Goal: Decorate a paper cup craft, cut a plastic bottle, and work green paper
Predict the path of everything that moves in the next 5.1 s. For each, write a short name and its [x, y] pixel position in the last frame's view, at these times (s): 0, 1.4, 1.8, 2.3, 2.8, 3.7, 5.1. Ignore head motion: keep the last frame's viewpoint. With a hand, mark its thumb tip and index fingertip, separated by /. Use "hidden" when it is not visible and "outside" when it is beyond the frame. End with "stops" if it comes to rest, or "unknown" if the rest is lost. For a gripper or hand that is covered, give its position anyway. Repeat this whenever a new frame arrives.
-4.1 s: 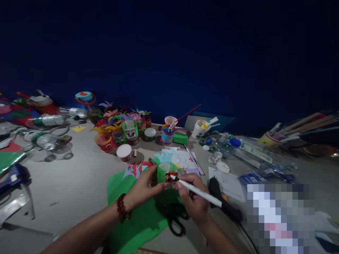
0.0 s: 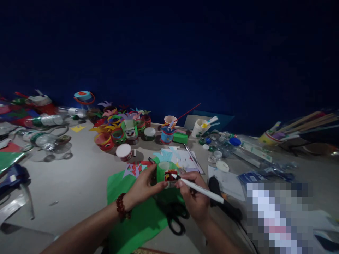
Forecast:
white marker pen: [198, 188] [199, 188] [205, 188] [205, 189] [202, 189] [201, 188] [204, 187]
right hand: [181, 180]/[180, 181] [182, 181]/[182, 182] [187, 180]/[187, 181] stops

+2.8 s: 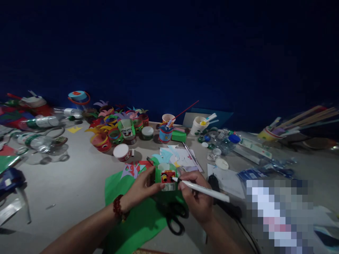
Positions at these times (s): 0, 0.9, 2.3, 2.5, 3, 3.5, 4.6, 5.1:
right hand: [182, 182]/[182, 183] [181, 182]/[181, 182] [183, 179]/[183, 181] [183, 180]/[183, 181] [185, 179]/[184, 180] [185, 178]/[184, 180] stops

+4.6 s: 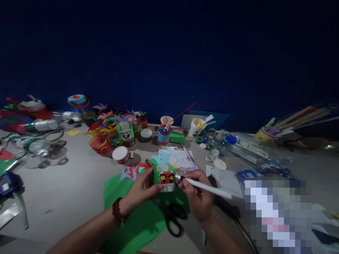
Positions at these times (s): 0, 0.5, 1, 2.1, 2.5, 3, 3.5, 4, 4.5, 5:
white marker pen: [203, 186] [203, 185] [203, 186] [203, 185] [203, 185] [203, 184] [204, 185] [204, 185] [208, 189] [201, 194]
right hand: [185, 178]/[185, 180] [185, 178]/[185, 180] [185, 178]/[185, 180] [185, 178]/[185, 181] [185, 178]/[185, 181] [186, 178]/[187, 182] [187, 178]/[187, 182] [186, 178]/[187, 181] [189, 181]/[189, 184] [182, 186]/[181, 187]

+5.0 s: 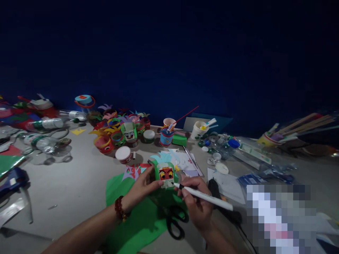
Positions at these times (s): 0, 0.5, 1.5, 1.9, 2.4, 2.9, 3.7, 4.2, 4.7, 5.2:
white marker pen: [203, 196] [201, 196] [198, 194] [197, 195] [199, 195] [197, 199] stops
right hand: [184, 188]/[183, 189] [183, 188]/[182, 187] [181, 187]/[179, 186] [177, 187]/[176, 186] [179, 186]/[179, 185] [178, 190]/[178, 191] stops

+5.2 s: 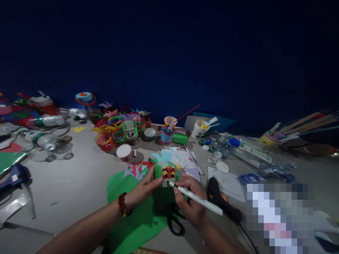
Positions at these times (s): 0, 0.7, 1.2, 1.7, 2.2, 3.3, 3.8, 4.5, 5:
white marker pen: [195, 198] [195, 197] [194, 197] [194, 197] [194, 197] [202, 195] [202, 195] [202, 194] [203, 198]

